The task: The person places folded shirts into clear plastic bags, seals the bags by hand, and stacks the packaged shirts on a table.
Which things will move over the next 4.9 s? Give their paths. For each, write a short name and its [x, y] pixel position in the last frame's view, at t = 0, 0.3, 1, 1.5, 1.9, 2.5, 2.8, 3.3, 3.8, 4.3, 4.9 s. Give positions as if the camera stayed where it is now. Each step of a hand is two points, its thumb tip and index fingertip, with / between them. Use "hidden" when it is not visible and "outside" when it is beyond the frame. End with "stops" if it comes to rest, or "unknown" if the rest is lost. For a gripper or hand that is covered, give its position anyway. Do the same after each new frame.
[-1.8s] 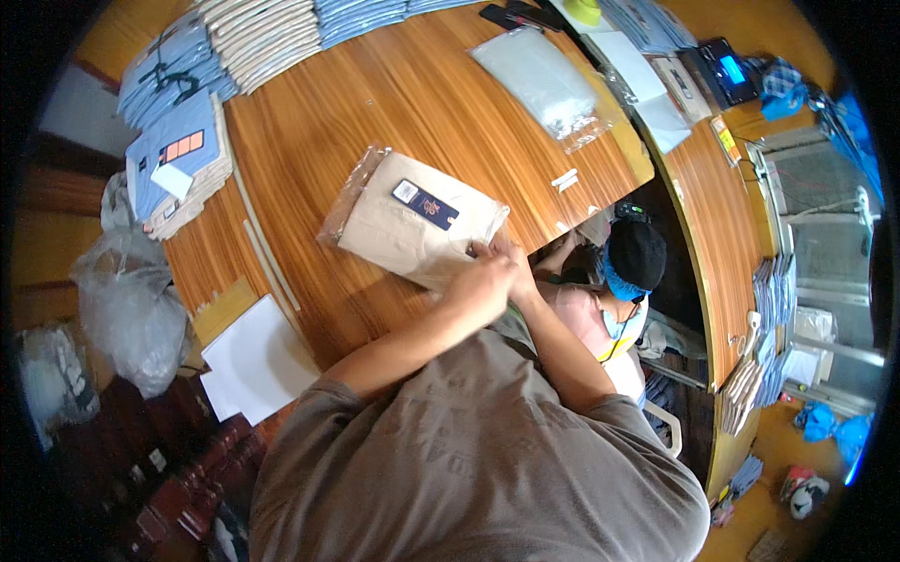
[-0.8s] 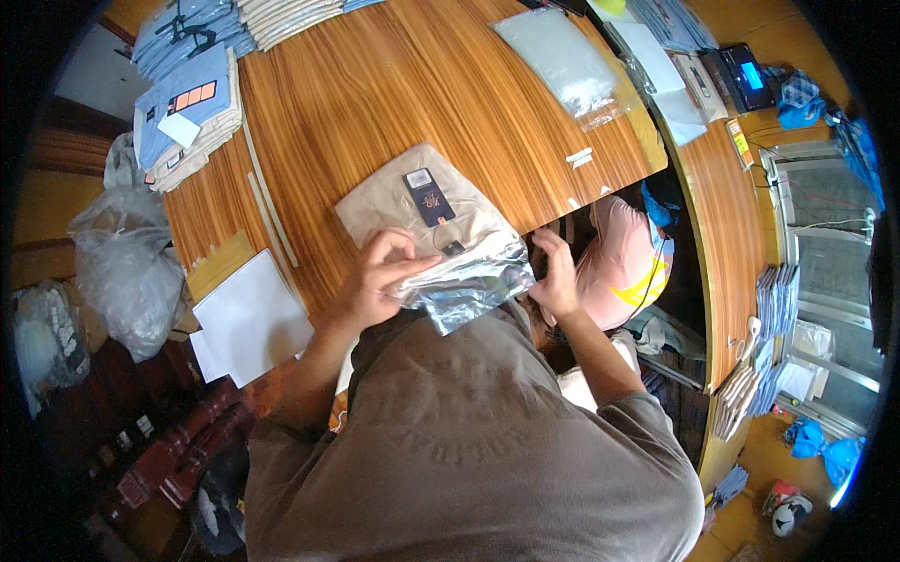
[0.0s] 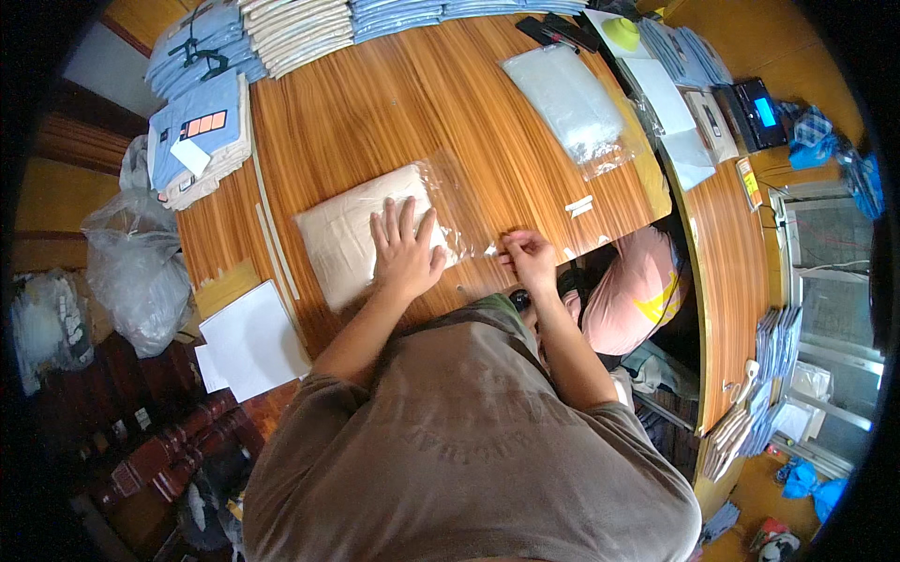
folded cream shirt in clear plastic bag: [373, 233] [385, 179] [384, 174] [386, 170] [388, 175] [392, 172] [393, 174] [396, 179] [402, 200] [392, 200] [393, 194]
left hand: [438, 249]/[430, 210] [436, 229]/[444, 199] [456, 232]/[466, 202] [460, 223]/[475, 188] [445, 236]/[461, 201] [450, 234]/[464, 202] [452, 235]/[467, 204] [443, 274]/[441, 234] [429, 320]/[428, 293] [350, 229]/[365, 240] [380, 216]/[355, 196]
right hand: [506, 240]/[506, 239] [471, 230]/[470, 215] [495, 229]/[487, 221] [473, 255]/[469, 243] [481, 272]/[471, 262] [453, 297]/[449, 289] [432, 298]/[430, 290] [484, 260]/[472, 239] [505, 252]/[501, 245] [448, 169]/[453, 179] [442, 171]/[448, 182]

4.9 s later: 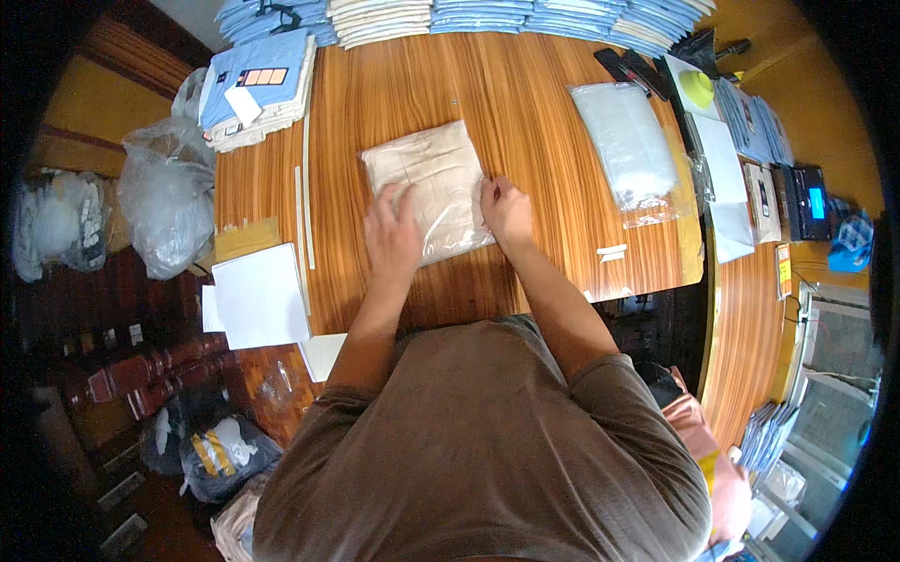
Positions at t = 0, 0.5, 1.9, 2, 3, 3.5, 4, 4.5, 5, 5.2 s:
folded cream shirt in clear plastic bag: [433, 192] [455, 199] [448, 234] [448, 232] [454, 214] [489, 214] [526, 153] outside outside outside
left hand: [414, 211]/[395, 185] [445, 224]/[438, 181] [445, 229]/[434, 198] [446, 229]/[434, 198] [422, 234]/[422, 215] [431, 242]/[418, 241] [492, 206]/[478, 186] [567, 162]/[562, 101] [401, 275]/[390, 254] [318, 205]/[305, 190]
right hand: [487, 182]/[490, 195] [478, 179]/[497, 151] [455, 214]/[461, 184] [456, 214]/[461, 183] [511, 231]/[518, 236] [533, 239]/[532, 247] [585, 182]/[596, 166] outside outside [453, 68]/[447, 66]

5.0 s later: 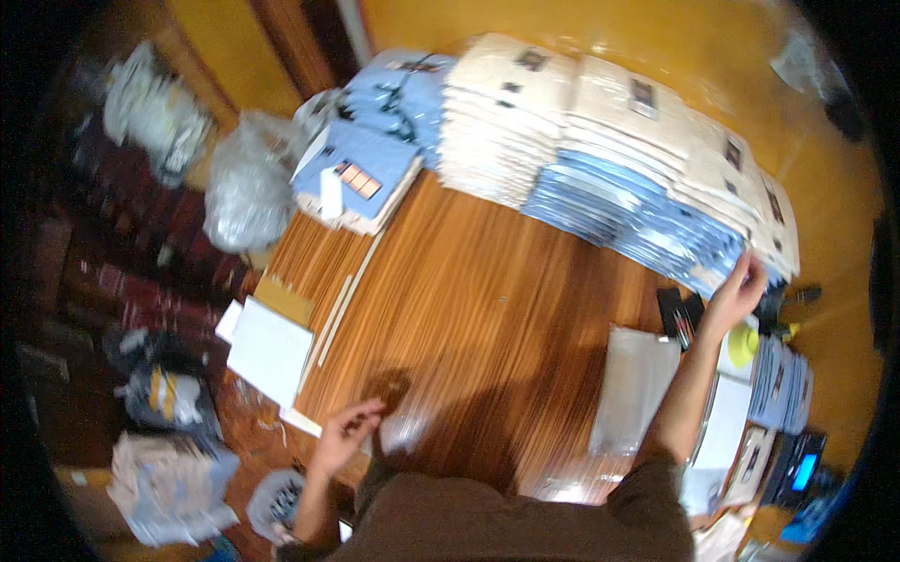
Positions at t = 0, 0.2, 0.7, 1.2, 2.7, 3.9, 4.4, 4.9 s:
folded light blue shirt: [354, 169] [354, 169] [359, 184] [368, 193] [413, 417] [417, 420] [422, 424] [454, 432]
left hand: [379, 422]/[380, 401] [347, 333]/[344, 311] [323, 181]/[319, 174] [391, 257]/[416, 254] [392, 460]/[383, 462] [399, 418]/[406, 391] [391, 441]/[404, 407] [400, 461]/[407, 437]
right hand: [734, 251]/[738, 251] [513, 276]/[511, 268] [403, 180]/[412, 182] [398, 182]/[412, 180] [449, 445]/[453, 421] [473, 434]/[474, 448] [478, 427]/[476, 433] [502, 458]/[515, 453]

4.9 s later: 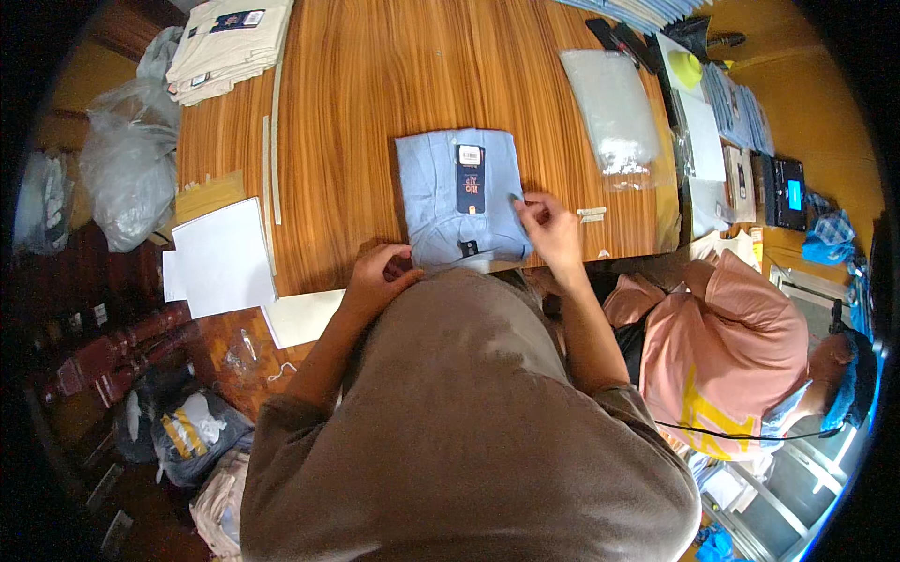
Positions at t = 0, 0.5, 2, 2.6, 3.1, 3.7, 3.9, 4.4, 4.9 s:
folded light blue shirt: [460, 197] [467, 196] [465, 187] [471, 181] stops
clear plastic bag: hidden hidden hidden [612, 112] [618, 106] [758, 251] [671, 221] [532, 131] [499, 149]
left hand: [419, 275]/[410, 245] [421, 281]/[421, 259] [413, 268]/[409, 246] [433, 265]/[426, 253] [592, 184]/[622, 159] [629, 204]/[645, 176] [607, 237]/[607, 227] [492, 140]/[495, 131] [420, 94]/[468, 79]
right hand: [520, 213]/[528, 203] [519, 269]/[523, 256] [509, 262]/[511, 251] [519, 235]/[524, 235] [617, 163]/[610, 169] [739, 311]/[726, 313] [721, 170]/[695, 166] [612, 117]/[618, 99] [559, 72]/[545, 98]

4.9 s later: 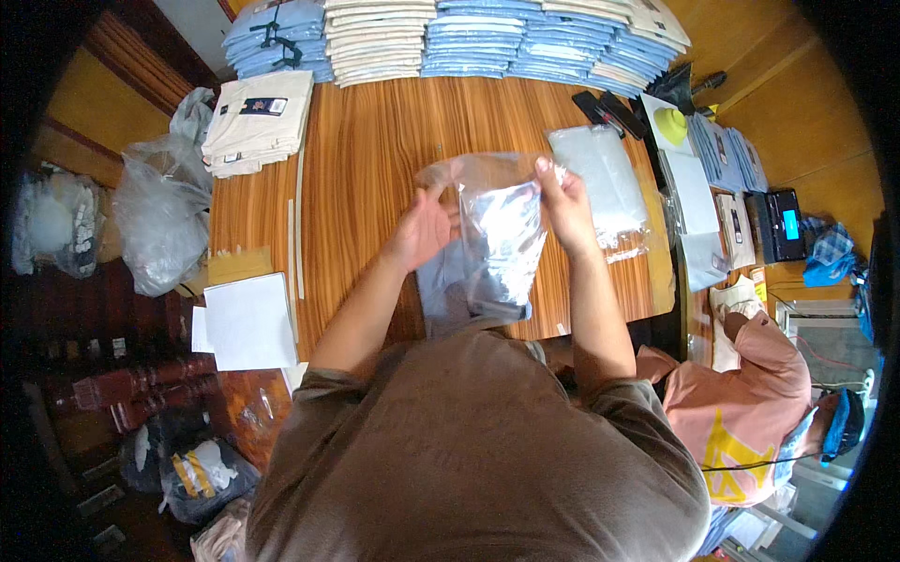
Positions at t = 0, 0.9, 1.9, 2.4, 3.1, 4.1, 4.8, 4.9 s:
clear plastic bag: [489, 239] [482, 219] [451, 165] [465, 110] [446, 155] [454, 163] stops
left hand: [420, 194]/[463, 175] [457, 217]/[455, 208] [419, 188]/[416, 186] [412, 141]/[409, 134] [405, 221]/[404, 219] [405, 233]/[405, 236] [401, 245]/[403, 238] [404, 251]/[405, 242]
right hand: [538, 163]/[528, 189] [533, 201]/[517, 202] [499, 185]/[504, 180] [534, 138]/[541, 130] [499, 205]/[502, 203] [507, 233]/[514, 239] stops

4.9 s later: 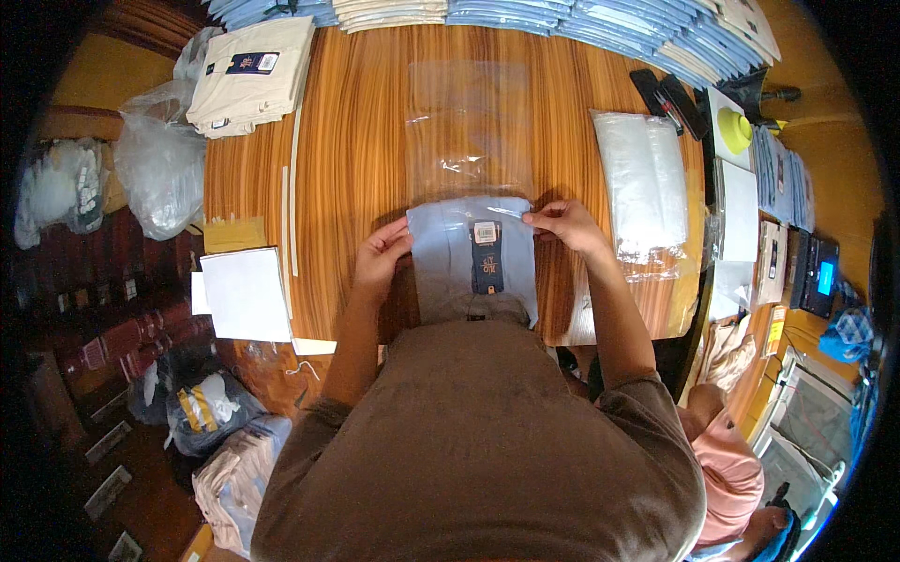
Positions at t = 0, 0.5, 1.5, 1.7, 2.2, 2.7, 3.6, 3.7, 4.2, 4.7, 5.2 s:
folded light blue shirt: [472, 260] [473, 257] [480, 258] [481, 257] [483, 258] [471, 210] [462, 236] [462, 237] [469, 278] [473, 272] [445, 239]
clear plastic bag: [470, 135] [476, 131] [486, 157] [488, 158] [485, 239] [462, 195] [464, 239] [464, 240] [471, 291] [476, 253] [450, 237]
left hand: [408, 230]/[411, 217] [412, 199]/[412, 202] [427, 254]/[427, 240] [424, 248]/[426, 236] [430, 329]/[429, 316] [497, 299]/[501, 294] [458, 341]/[479, 274] [457, 347]/[481, 282] [442, 348]/[471, 357] [482, 237]/[452, 194] [494, 260]/[498, 220]
right hand: [526, 218]/[535, 226] [525, 220]/[533, 227] [535, 246]/[542, 240] [536, 243]/[542, 238] [529, 327]/[530, 327] [508, 254]/[504, 275] [493, 292]/[499, 276] [486, 297]/[497, 280] [522, 366]/[549, 349] [542, 242]/[531, 237] [512, 281]/[516, 265]

